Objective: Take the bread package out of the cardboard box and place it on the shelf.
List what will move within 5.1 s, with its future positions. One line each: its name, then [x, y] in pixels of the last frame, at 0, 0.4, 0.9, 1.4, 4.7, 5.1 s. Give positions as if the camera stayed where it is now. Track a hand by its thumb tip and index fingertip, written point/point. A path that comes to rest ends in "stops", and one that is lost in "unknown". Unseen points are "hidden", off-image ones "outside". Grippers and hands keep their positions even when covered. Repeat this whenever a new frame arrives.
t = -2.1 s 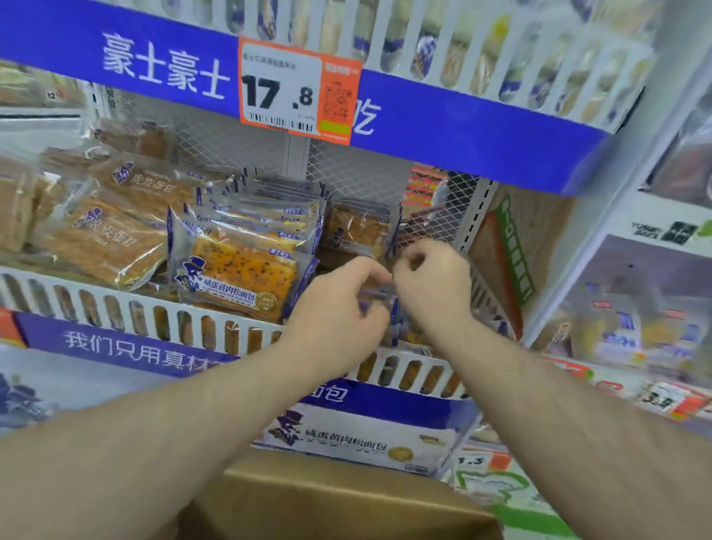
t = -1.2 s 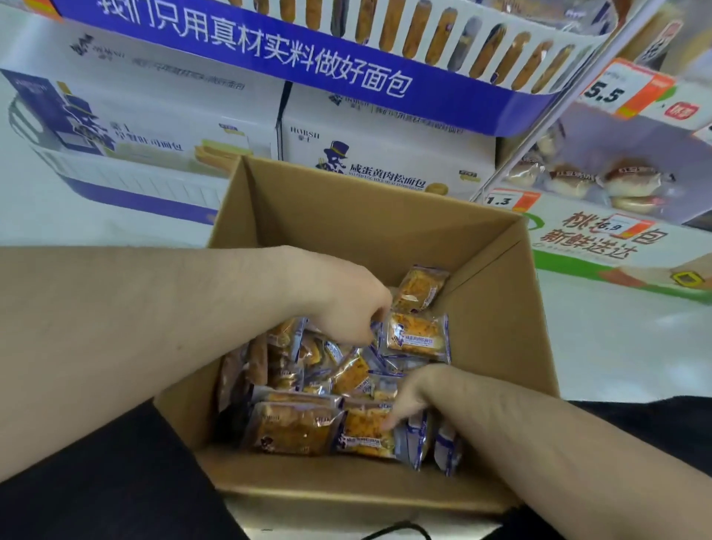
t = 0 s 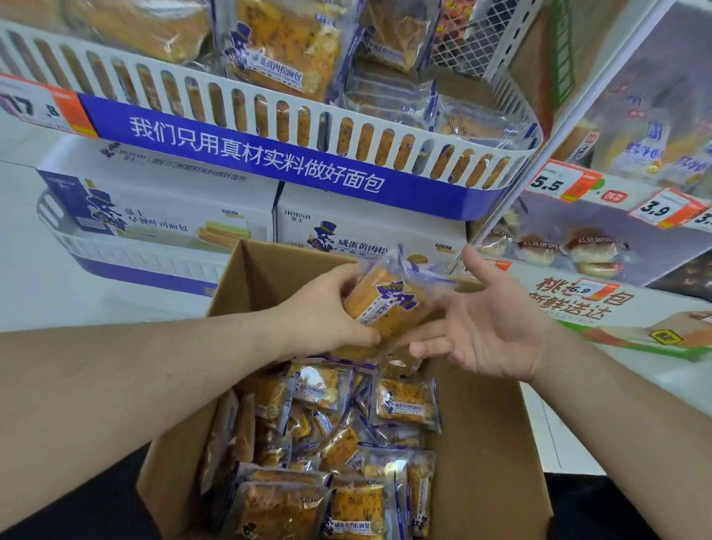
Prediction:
stack of orange bread packages: [384, 303] [379, 295] [346, 274] [379, 293] [370, 277] [374, 282]
left hand: [380, 340]/[382, 284] [378, 310]/[398, 301] [339, 270]/[362, 266] [371, 282]/[395, 280] [332, 199]/[370, 246] [366, 281]/[371, 263]
right hand: [455, 245]/[391, 291] [413, 268]/[390, 288] [448, 264]/[429, 265] [411, 266]/[380, 278] [402, 293]/[381, 303] [400, 266]/[377, 291]

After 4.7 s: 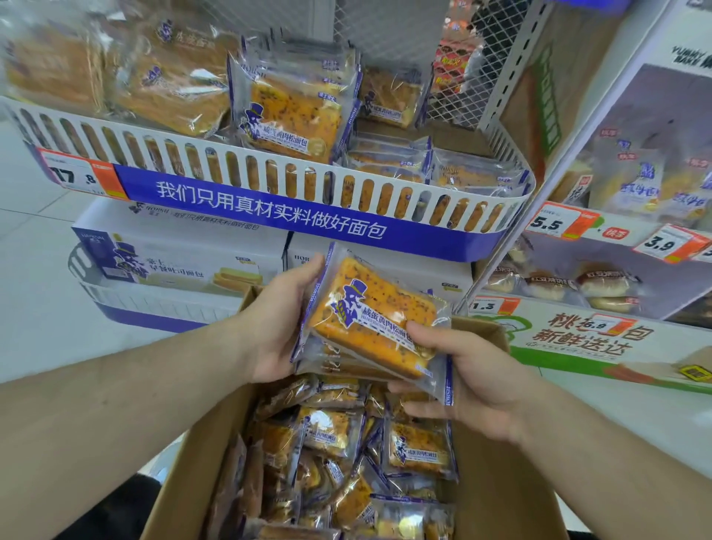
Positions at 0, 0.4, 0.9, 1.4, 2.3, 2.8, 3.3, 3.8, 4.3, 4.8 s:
stack of orange bread packages: [373, 323] [377, 328] [445, 188] [455, 77] [392, 111] stops
stack of orange bread packages: [419, 448] [419, 448] [419, 448] [419, 448] [419, 448] [419, 448] [419, 448] [419, 448] [419, 448] [403, 443]
orange bread package: [295, 114] [295, 114] [295, 114] [295, 114] [295, 114] [274, 120] [287, 116] [303, 116] [290, 131] [290, 131]
left hand: [335, 250]/[372, 292] [368, 328]/[374, 309] [446, 153]/[424, 133] [420, 32]/[396, 50] [423, 147]/[422, 131] unknown
right hand: [403, 339]/[385, 348] [400, 314]/[381, 336] [487, 175]/[450, 191] [463, 72]/[459, 77] [391, 127]/[400, 133] [295, 123]/[300, 77] [327, 86]/[322, 77] [337, 121]/[373, 60] [375, 262]/[372, 267] [411, 446]/[413, 417]

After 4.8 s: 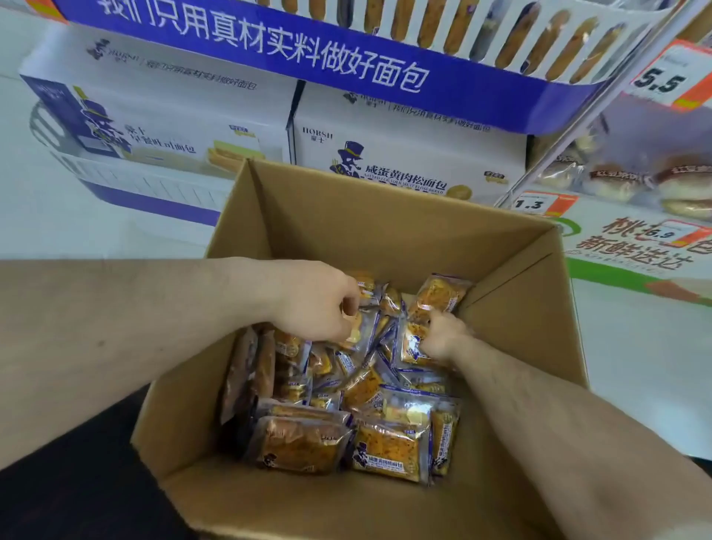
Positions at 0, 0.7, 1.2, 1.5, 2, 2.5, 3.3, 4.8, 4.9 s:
stack of orange bread packages: [418, 343] [387, 429] [411, 434] [424, 323] [351, 277] [288, 281] [312, 248] outside outside
left hand: [352, 326]/[357, 312] [358, 353]/[357, 346] [348, 330]/[352, 323] [375, 275]/[337, 241] [360, 226]/[377, 261] [329, 281]/[326, 260] [351, 249]/[341, 227] [421, 127]/[393, 80] [424, 110]/[401, 84]
right hand: [426, 345]/[431, 318] [372, 435]/[382, 400] [391, 447]/[396, 405] [426, 328]/[407, 314] [336, 249]/[350, 238] [293, 415]/[303, 379] [471, 224]/[437, 211] [417, 65]/[398, 63] [422, 68]/[408, 65]

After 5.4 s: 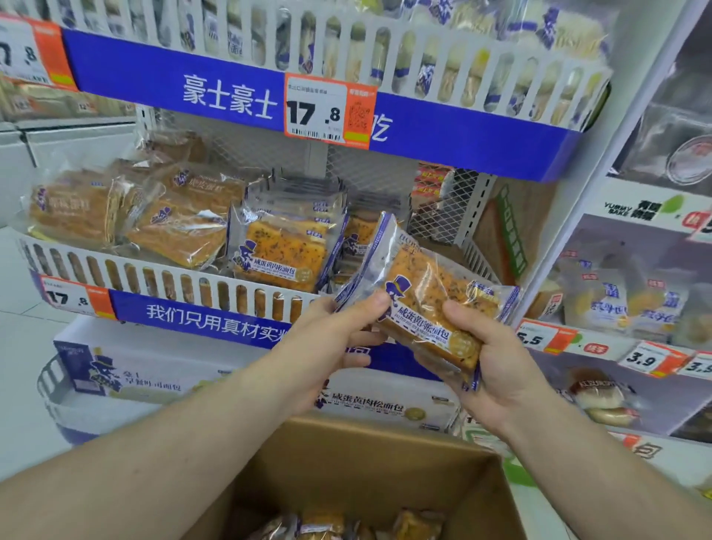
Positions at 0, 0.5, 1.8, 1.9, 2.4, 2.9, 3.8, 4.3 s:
stack of orange bread packages: [434, 303] [396, 239] [383, 241] stops
stack of orange bread packages: outside outside outside outside outside outside [376, 489] [368, 497]
left hand: [400, 294]/[365, 292] [388, 302]/[390, 280] [364, 474]/[366, 437] [337, 524]/[332, 502] outside outside [354, 473]/[362, 475] [352, 475]/[341, 454]
right hand: [439, 311]/[419, 302] [402, 246]/[414, 226] [377, 404]/[378, 408] [365, 450]/[364, 456] outside outside [405, 479]/[392, 457] [412, 452]/[398, 456]

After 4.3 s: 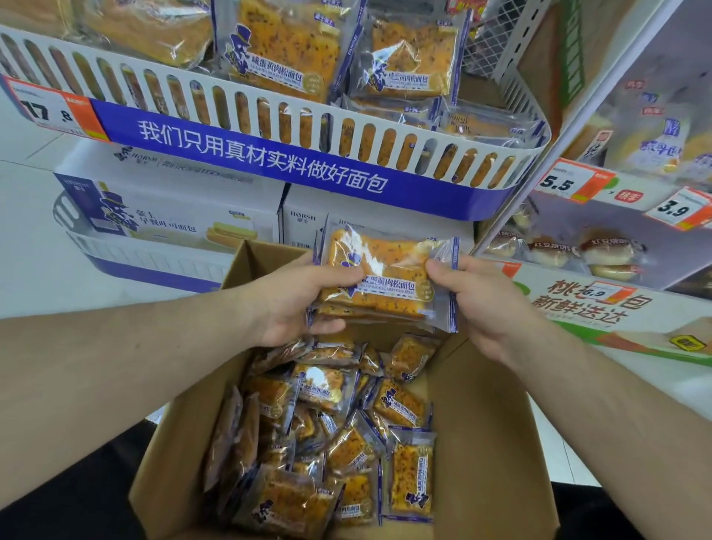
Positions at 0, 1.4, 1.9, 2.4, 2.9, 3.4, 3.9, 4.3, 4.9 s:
stack of orange bread packages: [385, 278] [345, 322] [345, 288] [385, 265] [399, 241] [471, 10] [422, 59] [420, 63] [423, 69]
orange bread package: [409, 475] [419, 429] [452, 258] hidden hidden hidden hidden hidden hidden
left hand: [367, 275]/[355, 268] [347, 316]/[328, 309] [347, 282]/[333, 277] [347, 274]/[358, 275] [375, 243]/[362, 238] [439, 47]/[412, 15] [388, 89]/[405, 1] [399, 83]/[410, 2] [408, 83]/outside
right hand: [425, 263]/[410, 268] [426, 392]/[427, 391] [491, 239]/[480, 240] [414, 241]/[409, 259] [396, 247]/[402, 257] [458, 56]/[482, 27] [404, 100]/[423, 67] [417, 90]/[445, 65] [454, 49]/[488, 1]

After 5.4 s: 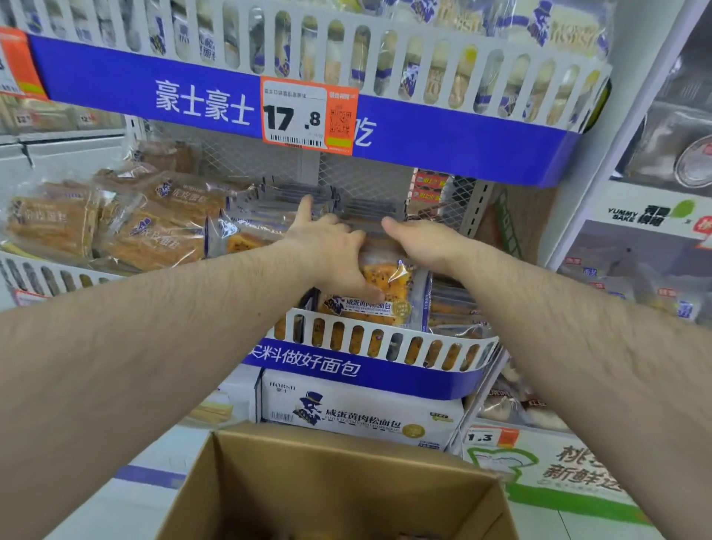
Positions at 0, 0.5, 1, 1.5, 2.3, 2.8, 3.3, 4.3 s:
stack of orange bread packages: hidden outside outside outside outside outside [334, 520] outside
left hand: [388, 292]/[361, 235] [345, 530]/[356, 472] outside outside outside outside [293, 480]/[344, 524] outside
right hand: [383, 214]/[387, 240] [359, 461]/[357, 478] outside outside outside outside outside [390, 530]/outside

